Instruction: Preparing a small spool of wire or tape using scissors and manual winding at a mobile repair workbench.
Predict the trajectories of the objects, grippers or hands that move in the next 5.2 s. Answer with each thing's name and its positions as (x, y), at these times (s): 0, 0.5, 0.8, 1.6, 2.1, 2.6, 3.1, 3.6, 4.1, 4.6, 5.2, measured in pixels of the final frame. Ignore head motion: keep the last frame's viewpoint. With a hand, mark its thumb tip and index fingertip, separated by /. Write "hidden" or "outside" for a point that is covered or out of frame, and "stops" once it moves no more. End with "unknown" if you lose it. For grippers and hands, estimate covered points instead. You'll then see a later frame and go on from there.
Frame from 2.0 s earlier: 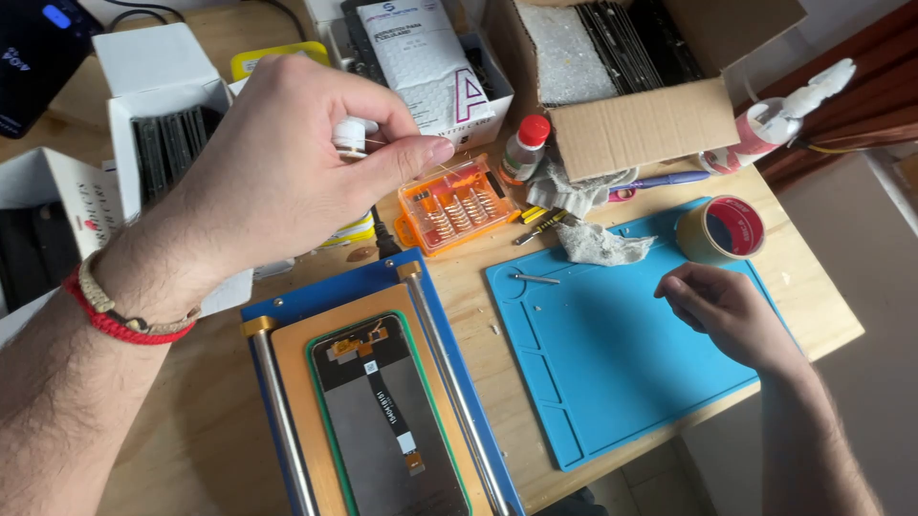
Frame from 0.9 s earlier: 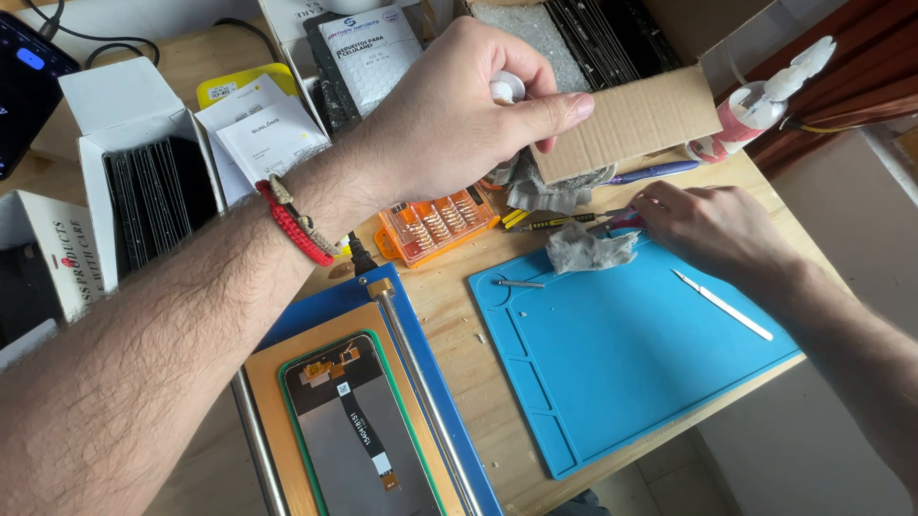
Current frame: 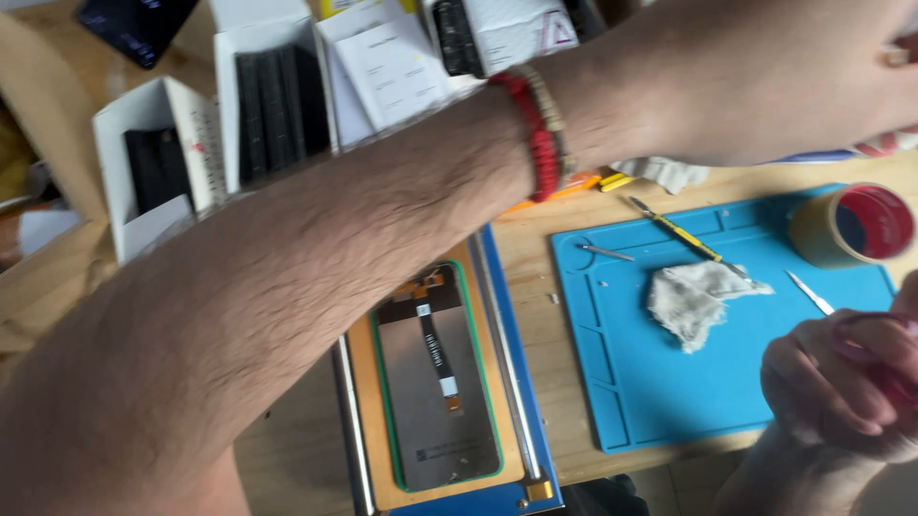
small white spool of gold wire: hidden hidden hidden (724, 129) (736, 169) (786, 147) hidden hidden hidden hidden hidden
pink-handled scissors: (875, 348) (776, 277) (769, 263) (910, 242) outside outside outside outside outside outside outside
right hand: (882, 341)/(893, 302) (783, 277)/(782, 197) (793, 252)/(809, 249) (768, 277)/(768, 263) (820, 246)/(841, 246) (898, 252)/(879, 241) (910, 271)/(798, 282) (912, 271)/(801, 285) outside/(823, 298) (890, 288)/(815, 316) (886, 311)/(783, 301)

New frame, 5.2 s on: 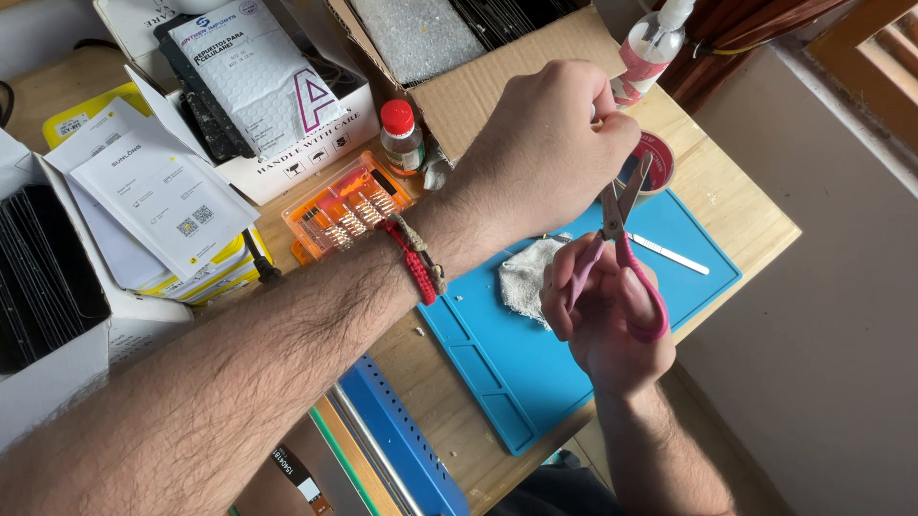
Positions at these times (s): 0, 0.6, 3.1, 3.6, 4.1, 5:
small white spool of gold wire: hidden (562, 102) hidden outside outside outside
pink-handled scissors: (615, 241) (608, 229) (607, 260) stops
left hand: (608, 120)/(580, 145) (586, 109)/(560, 139) unknown
right hand: (620, 273)/(561, 285) (622, 263)/(561, 281) (555, 400)/(565, 408) (677, 371)/(678, 374) unknown

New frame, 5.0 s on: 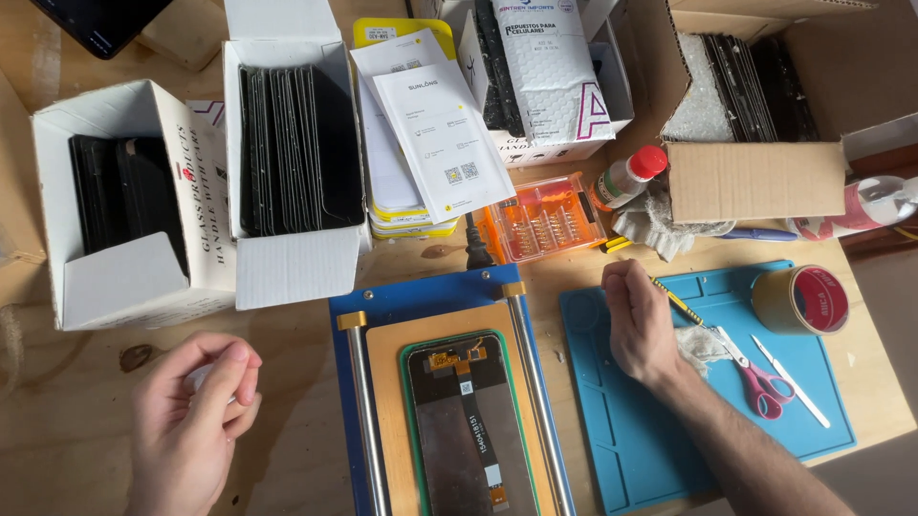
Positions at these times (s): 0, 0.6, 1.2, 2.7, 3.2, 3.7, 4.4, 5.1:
small white spool of gold wire: (199, 378) (213, 373) (223, 369) stops
left hand: (239, 351)/(257, 373) (247, 345)/(264, 364) (258, 344)/(272, 364) (257, 342)/(273, 361) (261, 343)/(273, 362) stops
right hand: (616, 278)/(609, 289) (606, 292)/(614, 300) (603, 292)/(589, 310) (665, 297)/(639, 311) (628, 306)/(636, 309) (637, 313)/(632, 306) (619, 310)/(629, 308) (610, 299)/(615, 308)

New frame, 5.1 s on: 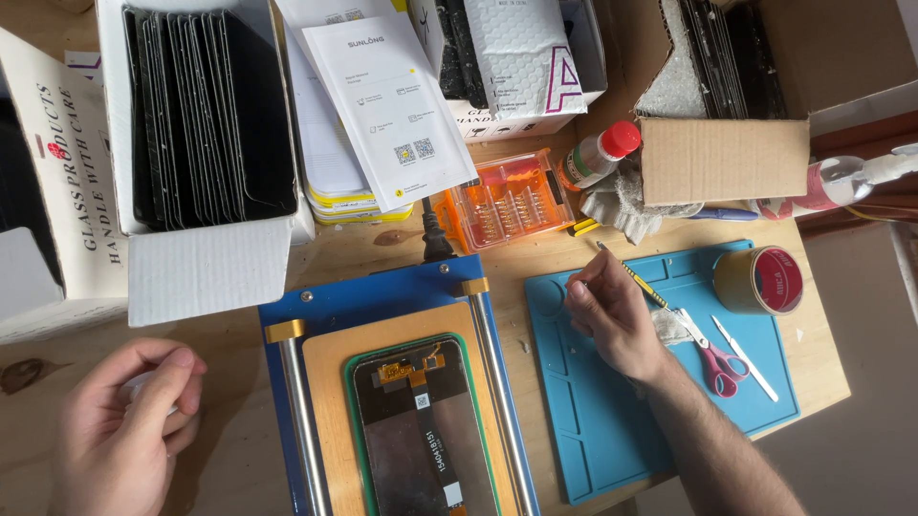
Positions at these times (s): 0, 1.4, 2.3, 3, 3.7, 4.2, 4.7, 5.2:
small white spool of gold wire: (139, 387) (133, 390) (135, 395) (62, 440) (520, 417) (567, 405) (655, 469) (623, 419)
short silver metal rod: (585, 284) (607, 309) (567, 294) (559, 314) (596, 341) (659, 387) stops
left hand: (184, 356)/(203, 377) (181, 358)/(197, 377) (182, 360)/(201, 380) (128, 388)/(161, 417) (606, 388)/(587, 442) (668, 381)/(609, 417) (758, 472)/(657, 385) (721, 481)/(655, 405)
right hand: (577, 289)/(582, 297) (611, 309)/(606, 286) (567, 292)/(568, 299) (565, 322)/(553, 315) (646, 409)/(628, 352) (612, 371)/(633, 363) (662, 365)/(658, 353) (714, 355)/(709, 354)

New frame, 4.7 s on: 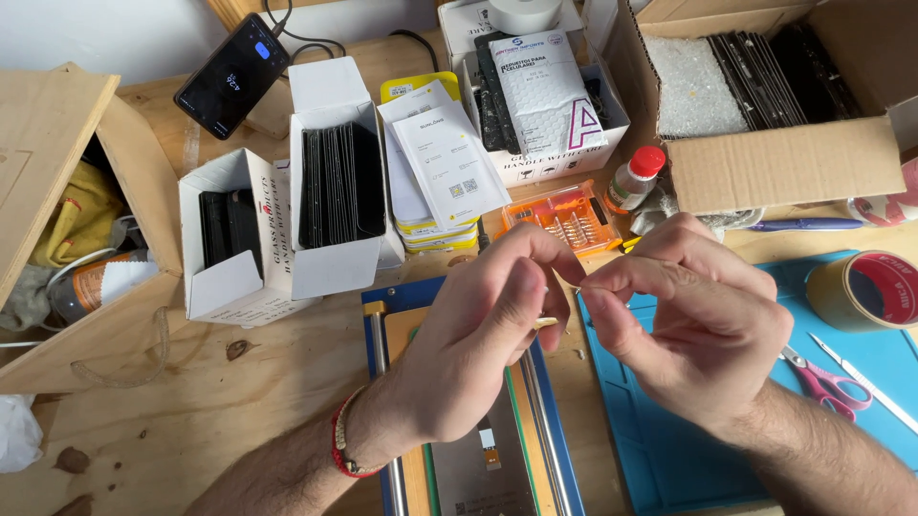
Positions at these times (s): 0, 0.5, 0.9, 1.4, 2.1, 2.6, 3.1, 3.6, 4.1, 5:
small white spool of gold wire: (542, 320) (540, 305) (531, 299) (498, 323) (508, 350) (524, 361) (543, 373) (534, 353) (513, 339) (509, 313)
left hand: (540, 273)/(580, 295) (598, 336)/(574, 305) (575, 295)/(571, 306) (593, 295)/(593, 296) (613, 325)/(603, 327) (629, 332)/(632, 341) (632, 341)/(642, 332) (611, 327)/(602, 320) (596, 315)/(598, 321) (602, 283)/(610, 293)
right hand: (590, 285)/(595, 282) (625, 275)/(632, 279) (639, 286)/(650, 285) (617, 298)/(629, 291) (636, 344)/(618, 314) (643, 354)/(644, 327) (668, 338)/(666, 338) (666, 300)/(638, 311) (645, 323)/(646, 313) (649, 294)/(651, 273)

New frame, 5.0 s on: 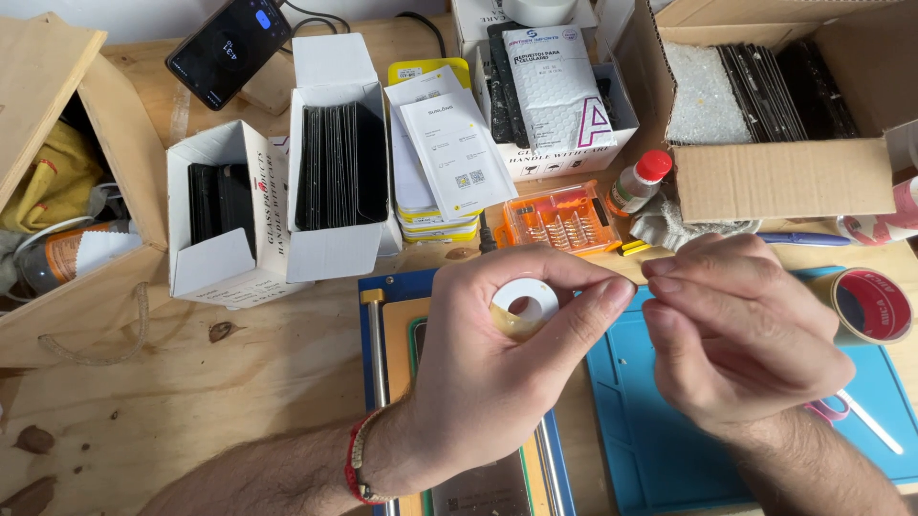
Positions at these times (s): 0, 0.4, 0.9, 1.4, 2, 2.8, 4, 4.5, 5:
small white spool of gold wire: (524, 308) (533, 345) (543, 343) (540, 316) (552, 322) hidden (552, 334) (556, 340) (568, 365)
left hand: (624, 283)/(628, 293) (632, 306)/(636, 306) (653, 324)/(648, 335) (646, 324)/(610, 327) (659, 337)/(624, 336) (610, 307)/(633, 307) (648, 323)/(644, 332) (645, 326)/(649, 332) (643, 332)/(646, 339)
right hand: (661, 297)/(663, 276) (658, 325)/(647, 305) (660, 324)/(664, 320) (638, 328)/(637, 304) (669, 310)/(656, 313) (649, 314)/(635, 304) (674, 323)/(665, 315) (678, 325)/(670, 323) (678, 330)/(663, 330)

